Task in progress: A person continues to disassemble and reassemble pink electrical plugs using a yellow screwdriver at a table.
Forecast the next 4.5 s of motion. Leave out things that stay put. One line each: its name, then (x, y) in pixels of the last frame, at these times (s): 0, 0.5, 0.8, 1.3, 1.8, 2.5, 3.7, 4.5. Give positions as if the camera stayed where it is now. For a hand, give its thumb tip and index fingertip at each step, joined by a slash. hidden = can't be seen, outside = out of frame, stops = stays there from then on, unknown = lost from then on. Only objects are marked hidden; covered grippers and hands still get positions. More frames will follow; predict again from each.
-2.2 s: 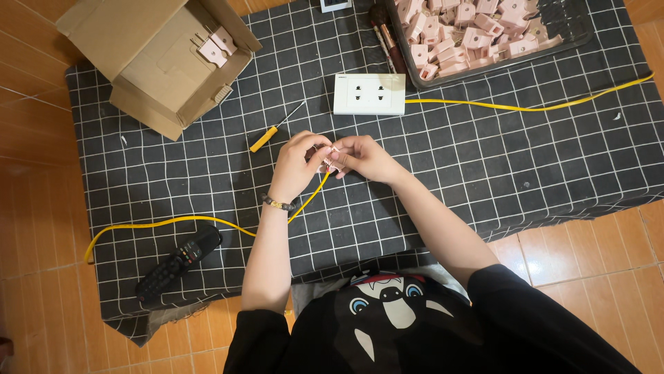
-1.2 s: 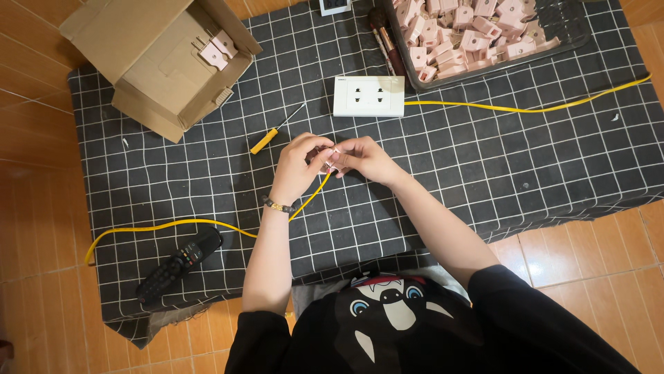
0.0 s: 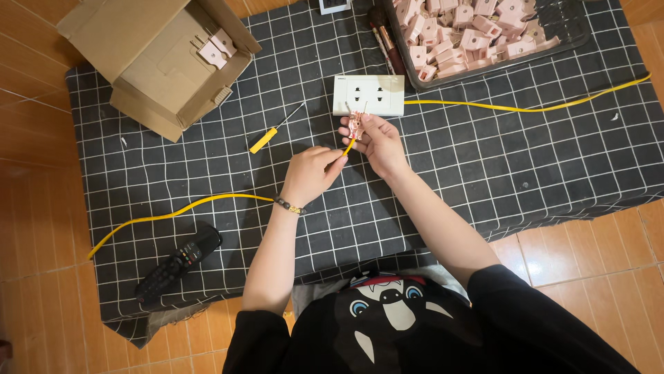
pink plug body with prongs: (355, 126) (353, 128) (353, 130) (342, 143) (339, 156) (335, 156) (348, 139) (347, 138)
pink plug cover: hidden hidden hidden (320, 167) (320, 167) (320, 167) (320, 167) (315, 149)
yellow cable: (220, 196) (220, 200) (219, 201) (219, 208) stops
left hand: (344, 158)/(345, 158) (345, 162)/(349, 163) (343, 163)/(346, 164) (323, 141)/(321, 123) (334, 153)/(337, 143) (321, 142)/(329, 147) (326, 160)/(325, 142) (323, 158)/(315, 135)
right hand: (364, 113)/(351, 115) (361, 116)/(348, 116) (359, 117)/(346, 120) (343, 130)/(331, 133) (337, 144)/(327, 149) (333, 146)/(323, 151) (347, 131)/(338, 133) (344, 128)/(337, 131)

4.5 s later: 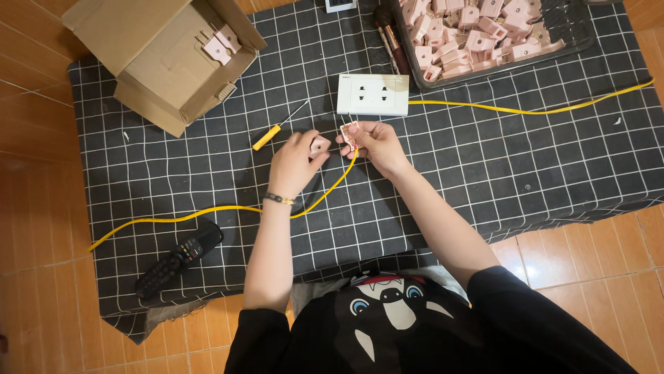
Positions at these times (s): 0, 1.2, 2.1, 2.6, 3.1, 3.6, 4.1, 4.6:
pink plug body with prongs: (350, 136) (346, 140) (343, 138) (343, 143) (372, 172) (374, 174) (369, 167) (345, 145)
pink plug cover: (319, 146) (342, 140) (343, 135) (341, 142) (371, 174) (375, 180) (371, 174) (344, 151)
left hand: (325, 156)/(317, 133) (351, 152)/(342, 136) (347, 154)/(342, 124) (339, 140)/(346, 132) (356, 153)/(360, 138) (347, 145)/(345, 141) (334, 140)/(336, 138) (338, 150)/(340, 147)
right hand: (347, 126)/(340, 129) (342, 140)/(336, 129) (336, 143)/(330, 126) (335, 154)/(331, 138) (368, 177)/(366, 170) (369, 180)/(366, 172) (365, 173)/(364, 163) (337, 156)/(340, 140)

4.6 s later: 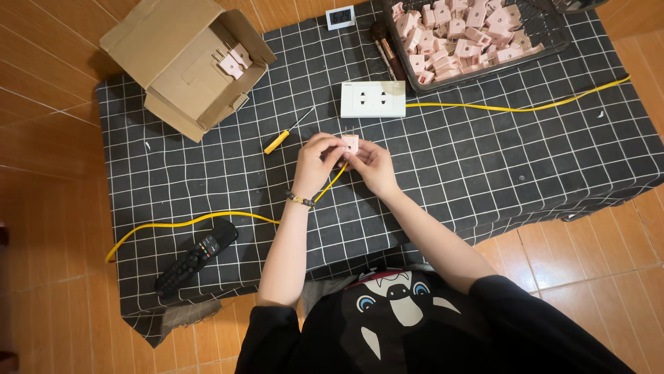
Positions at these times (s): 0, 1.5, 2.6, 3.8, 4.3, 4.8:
pink plug body with prongs: (350, 144) (375, 179) (348, 131) (343, 136) stops
pink plug cover: (350, 144) (375, 179) (348, 131) (343, 136) stops
left hand: (343, 148)/(345, 145) (362, 157)/(360, 156) (329, 136)/(321, 133) (338, 141)/(334, 128) stops
right hand: (343, 154)/(345, 140) (369, 188)/(370, 173) (344, 141)/(343, 130) (337, 147)/(339, 136) stops

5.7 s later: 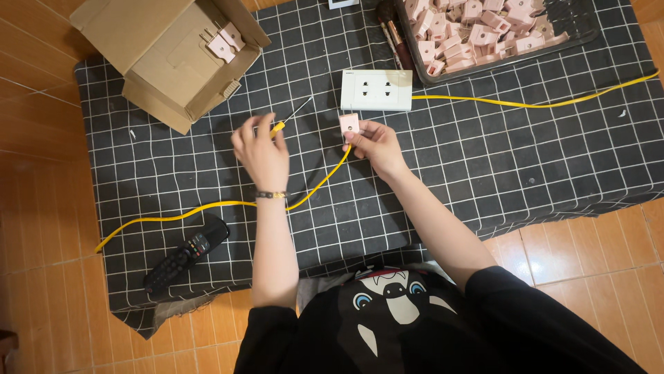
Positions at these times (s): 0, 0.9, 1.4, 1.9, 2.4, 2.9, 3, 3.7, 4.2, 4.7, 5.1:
pink plug body with prongs: (350, 125) (360, 116) (364, 119) (362, 120) stops
pink plug cover: (350, 125) (360, 116) (362, 119) (360, 121) stops
yellow screwdriver: (280, 126) (313, 139) stops
left hand: (278, 134)/(274, 118) (314, 138)/(306, 138) (310, 137)/(309, 137) (316, 139)/(313, 127) (310, 140)/(313, 122) (306, 137)/(305, 122) (313, 140)/(317, 124) (308, 137)/(313, 118) (311, 140)/(316, 123) (303, 134)/(308, 125) (312, 141)/(316, 124)
right hand: (342, 134)/(344, 126) (352, 123)/(358, 119) (355, 126)/(366, 122) (353, 130)/(367, 123) (352, 132)/(367, 125) stops

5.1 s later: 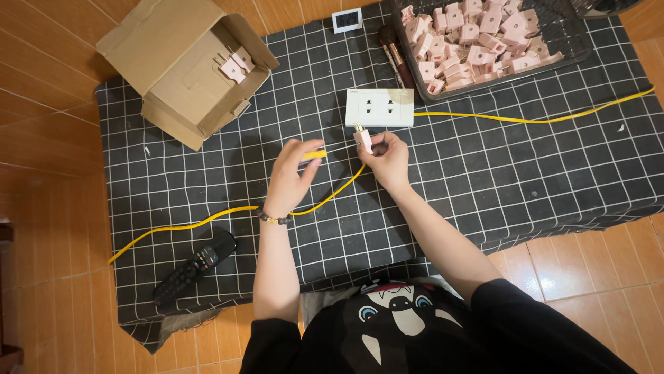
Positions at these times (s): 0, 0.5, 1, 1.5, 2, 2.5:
yellow screwdriver: (322, 154) (320, 155) (323, 155) (321, 155) (274, 144) (274, 149)
left hand: (319, 157)/(323, 141) (310, 151)/(312, 140) (322, 158)/(326, 140) (317, 152)/(317, 132) (274, 148)/(266, 136) (383, 201)/(385, 196)
right hand: (356, 149)/(369, 143) (356, 149)/(368, 143) (357, 150)/(368, 143) (357, 149)/(369, 144) (358, 143)/(370, 128) (374, 136)/(372, 133)

